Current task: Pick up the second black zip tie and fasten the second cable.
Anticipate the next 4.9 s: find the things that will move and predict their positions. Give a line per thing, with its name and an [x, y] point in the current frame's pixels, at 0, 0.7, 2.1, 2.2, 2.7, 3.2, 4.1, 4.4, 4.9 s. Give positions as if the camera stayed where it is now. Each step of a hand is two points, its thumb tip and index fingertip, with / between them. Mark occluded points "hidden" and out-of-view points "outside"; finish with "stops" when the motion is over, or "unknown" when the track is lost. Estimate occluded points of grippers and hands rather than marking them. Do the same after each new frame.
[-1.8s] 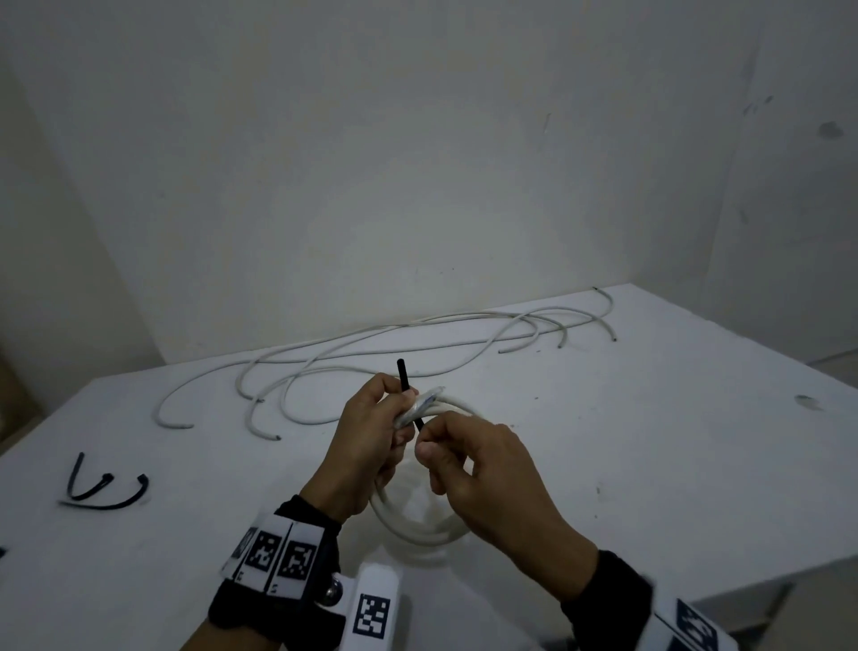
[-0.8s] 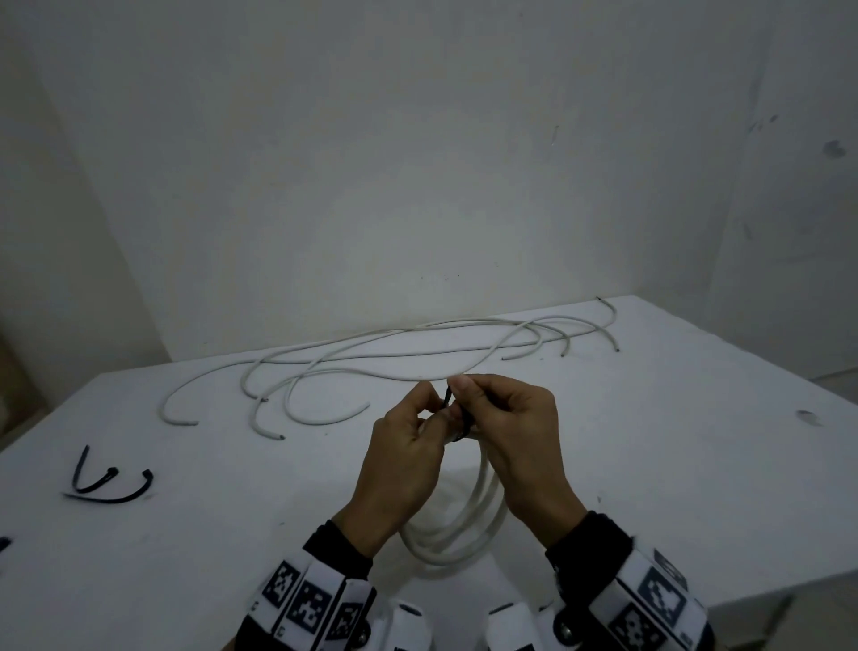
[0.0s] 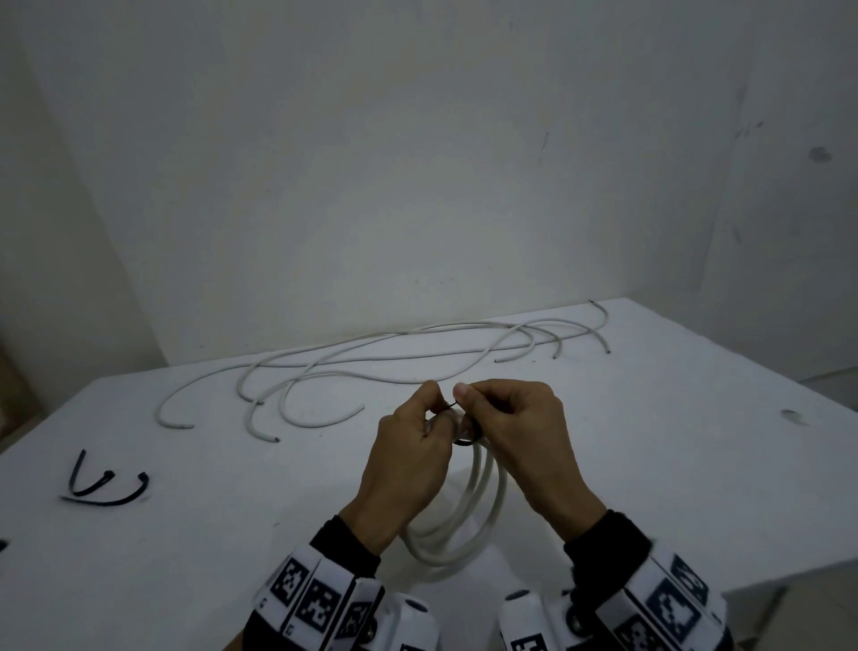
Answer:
coiled white cable: [456, 499] [454, 506] [475, 518] [493, 531] [505, 530] [442, 493] [426, 467] [435, 432] [449, 423]
black zip tie: [461, 424] [459, 432] [470, 426] [483, 426] [495, 431] [487, 416] [469, 385] [422, 342] [450, 347]
left hand: [452, 405]/[451, 425] [456, 409]/[451, 427] [457, 415]/[464, 430] [473, 414]/[479, 434] [501, 413]/[519, 439] [500, 440]/[507, 441] [474, 403]/[475, 406] [432, 345]/[445, 369] [429, 394]/[425, 410]
right hand: [459, 384]/[450, 402] [441, 406]/[449, 399] [460, 377]/[467, 391] [465, 361]/[472, 373] [477, 365]/[481, 364] [493, 369]/[515, 369] [475, 333]/[480, 338] [441, 419]/[447, 384] [465, 387]/[475, 396]

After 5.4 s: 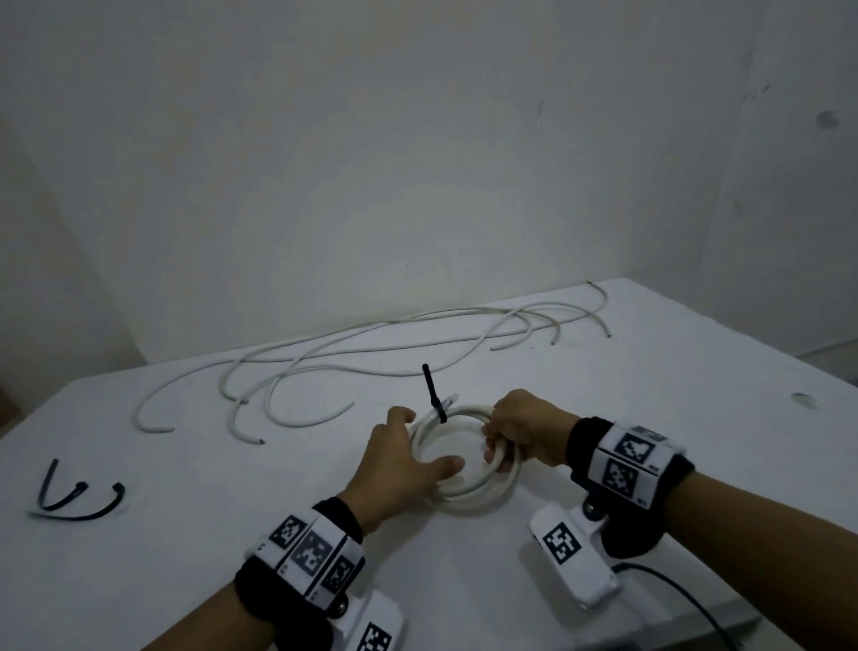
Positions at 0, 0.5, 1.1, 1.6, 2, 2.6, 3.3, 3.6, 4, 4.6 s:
coiled white cable: [464, 456] [474, 457] [464, 457] [462, 458] [464, 457] [459, 459] [444, 456] stops
long loose white cable: [436, 369] [436, 369] [436, 369] [436, 369] [436, 369] [436, 369] [436, 369] [436, 369] [436, 359] [427, 149]
left hand: [465, 459]/[419, 414] [477, 479]/[446, 421] [456, 509]/[446, 479] [440, 495]/[435, 493] [471, 493]/[451, 441] [445, 484]/[456, 478] [437, 333]/[413, 375] [385, 330]/[381, 337] [386, 345]/[383, 337] [384, 251]/[329, 197]
right hand: [492, 432]/[490, 436] [482, 440]/[499, 416] [508, 455]/[514, 448] [475, 440]/[501, 441] [468, 423]/[504, 414] [476, 450]/[503, 439] [499, 352]/[490, 358] [467, 342]/[450, 336] [455, 354]/[455, 355] [446, 157]/[445, 165]

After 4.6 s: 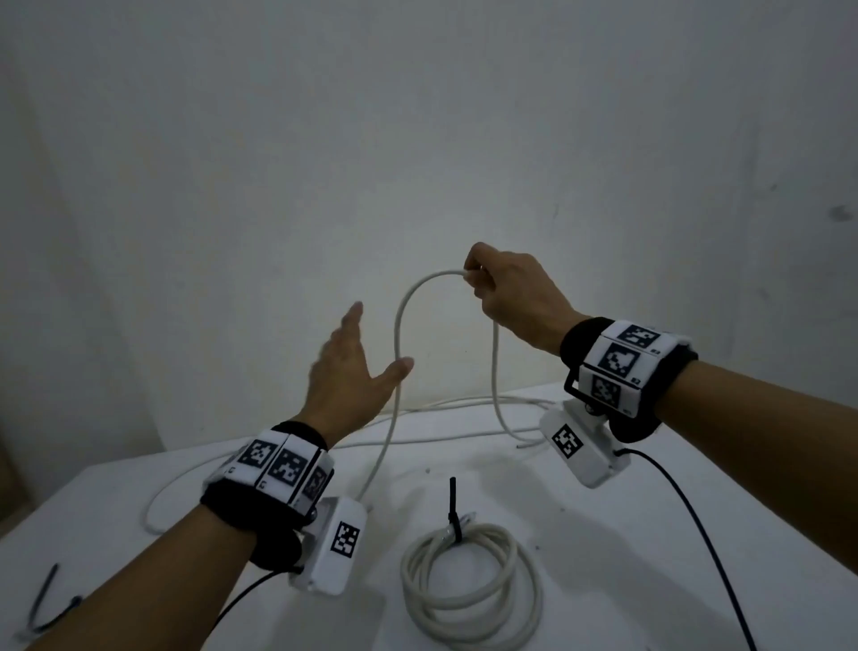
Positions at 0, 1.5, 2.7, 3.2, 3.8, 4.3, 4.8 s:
coiled white cable: [471, 585] [471, 585] [467, 562] [474, 574] [469, 573] [469, 580] [462, 592]
black zip tie: [453, 513] [453, 513] [480, 484] [480, 496] [480, 510] [466, 479] [462, 481]
long loose white cable: [456, 273] [466, 362] [423, 482] stops
left hand: [409, 356]/[357, 302] [359, 387]/[366, 376] [469, 496]/[466, 475] [491, 497]/[482, 488] [468, 482]/[461, 480] [468, 473]/[459, 465] [448, 468]/[447, 484]
right hand: [471, 270]/[471, 275] [628, 412]/[641, 416] [480, 495]/[471, 450] [485, 470]/[491, 482] [467, 493]/[471, 484] [468, 497]/[486, 490] [458, 483]/[477, 476]

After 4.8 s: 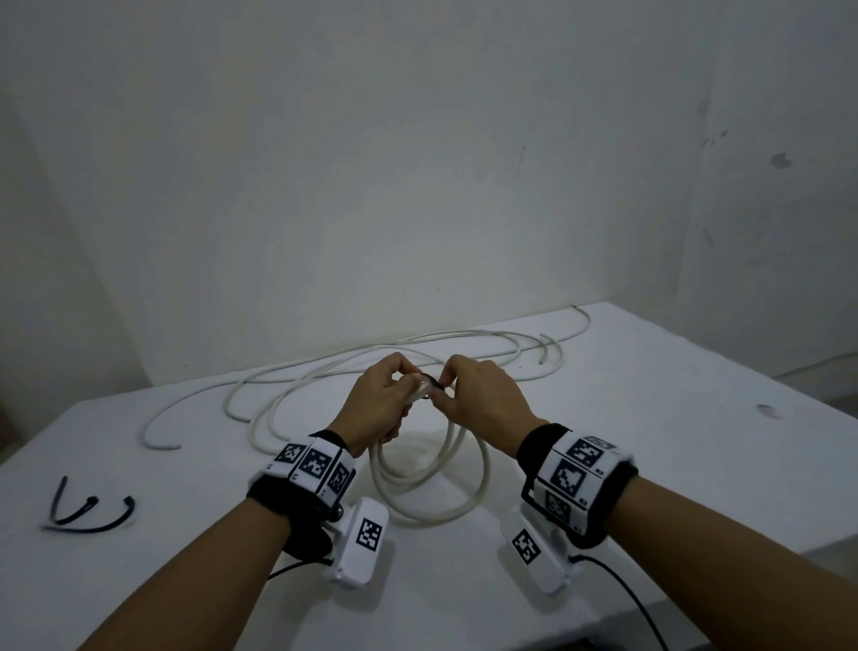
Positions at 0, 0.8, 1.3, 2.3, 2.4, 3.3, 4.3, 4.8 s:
coiled white cable: [430, 456] [423, 457] [414, 438] [423, 382] [425, 391] [434, 394] [437, 420] [426, 398]
black zip tie: [432, 381] [427, 406] [505, 409] hidden hidden hidden hidden hidden
left hand: [420, 371]/[419, 385] [417, 358]/[394, 386] [382, 376]/[377, 374] [379, 380]/[386, 361] [386, 380]/[396, 367] [396, 395]/[398, 396] [383, 385]/[389, 406] [382, 367]/[403, 385]
right hand: [428, 381]/[444, 377] [459, 412]/[472, 416] [486, 394]/[511, 428] [492, 350]/[471, 338] [485, 352]/[464, 345] [492, 343]/[475, 323] [451, 338]/[463, 374] [468, 354]/[472, 369]

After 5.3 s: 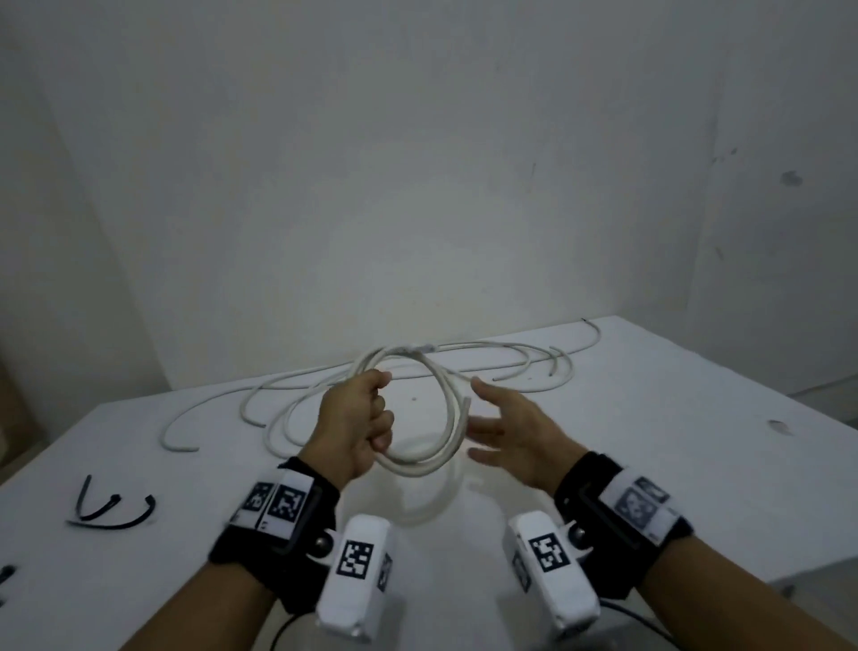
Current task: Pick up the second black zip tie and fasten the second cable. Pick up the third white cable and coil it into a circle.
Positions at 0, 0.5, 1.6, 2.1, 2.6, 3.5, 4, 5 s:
coiled white cable: [413, 409] [425, 436] [436, 429] [427, 408] [419, 402] [432, 400] [420, 421] [415, 430]
black zip tie: hidden [525, 443] [525, 443] [525, 443] [512, 428] [431, 386] [404, 349] [429, 368]
left hand: [384, 380]/[383, 383] [434, 387]/[413, 391] [406, 340]/[427, 389] [389, 333]/[402, 365] [389, 332]/[396, 361] [402, 318]/[405, 364] [407, 349]/[427, 362] [424, 359]/[441, 375]
right hand: [463, 381]/[463, 393] [437, 385]/[439, 387] [440, 377]/[456, 373] [446, 358]/[453, 352] [514, 456]/[526, 438] [445, 416]/[436, 405] [433, 368]/[414, 372] [434, 348]/[424, 370]

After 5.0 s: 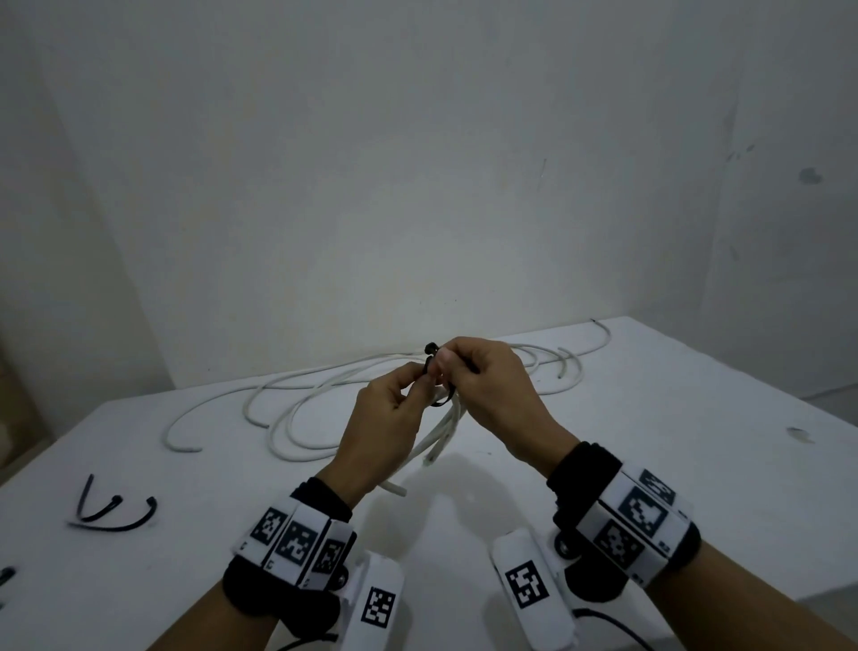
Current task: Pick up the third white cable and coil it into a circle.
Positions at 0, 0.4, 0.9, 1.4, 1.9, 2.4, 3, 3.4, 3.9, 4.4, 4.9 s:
coiled white cable: [422, 436] [425, 436] [437, 454] [460, 464] [464, 461] [497, 497] [481, 493] [489, 494] [466, 497] [444, 474] [453, 495]
black zip tie: [437, 373] [444, 385] [452, 402] [452, 382] [452, 370] [483, 387] [464, 381] [461, 369] [432, 385] [417, 400] [424, 432]
left hand: [431, 363]/[449, 379] [438, 366]/[451, 384] [440, 375]/[460, 394] [449, 366]/[471, 387] [479, 408]/[468, 404] [486, 452]/[480, 440] [474, 446]/[456, 434] [476, 445]/[467, 436] [451, 449]/[435, 441] [413, 445]/[417, 441] [418, 472]/[413, 452]
right hand: [442, 352]/[432, 375] [439, 359]/[435, 391] [447, 365]/[445, 369] [433, 331]/[436, 343] [434, 308]/[437, 322] [468, 312]/[469, 324] [469, 310]/[455, 322] [454, 368]/[472, 389] [453, 360]/[451, 393] [482, 450]/[486, 454] [480, 463]/[500, 453]

